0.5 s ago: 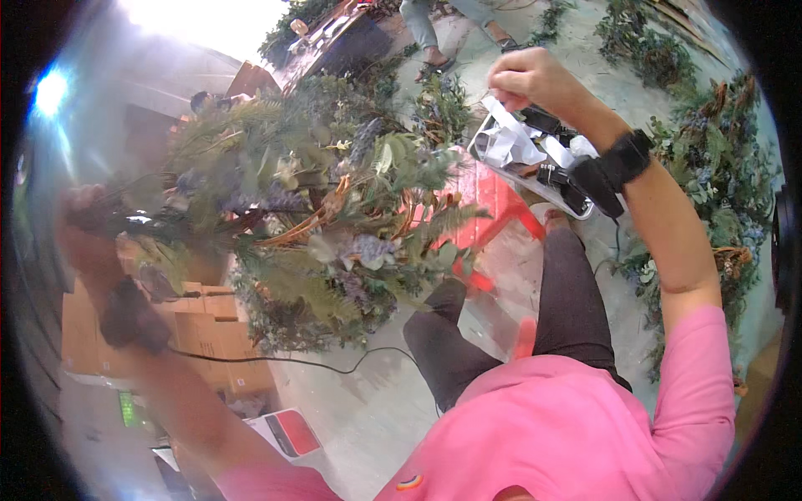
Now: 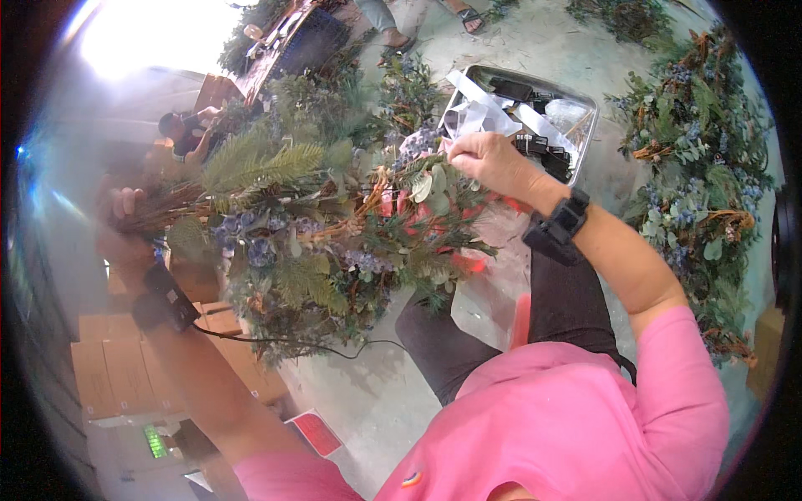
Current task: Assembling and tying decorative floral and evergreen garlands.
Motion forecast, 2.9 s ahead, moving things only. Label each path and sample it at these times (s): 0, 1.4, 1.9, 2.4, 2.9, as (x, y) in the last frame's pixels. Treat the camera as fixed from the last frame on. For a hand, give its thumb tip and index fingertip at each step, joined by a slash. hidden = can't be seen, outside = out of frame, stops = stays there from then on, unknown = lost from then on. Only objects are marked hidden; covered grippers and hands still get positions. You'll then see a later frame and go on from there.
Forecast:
evergreen wreath with blue berries: (320, 219) (301, 225) (296, 225) (310, 236) (338, 253)
left hand: (109, 196)/(109, 175) (110, 192)/(111, 207) (106, 196)/(106, 199) (109, 235)/(111, 250) (117, 300)/(129, 321)
right hand: (457, 162)/(455, 165) (421, 191)/(414, 188) (398, 208)/(397, 202) (452, 113)/(446, 110) (378, 257)/(368, 245)

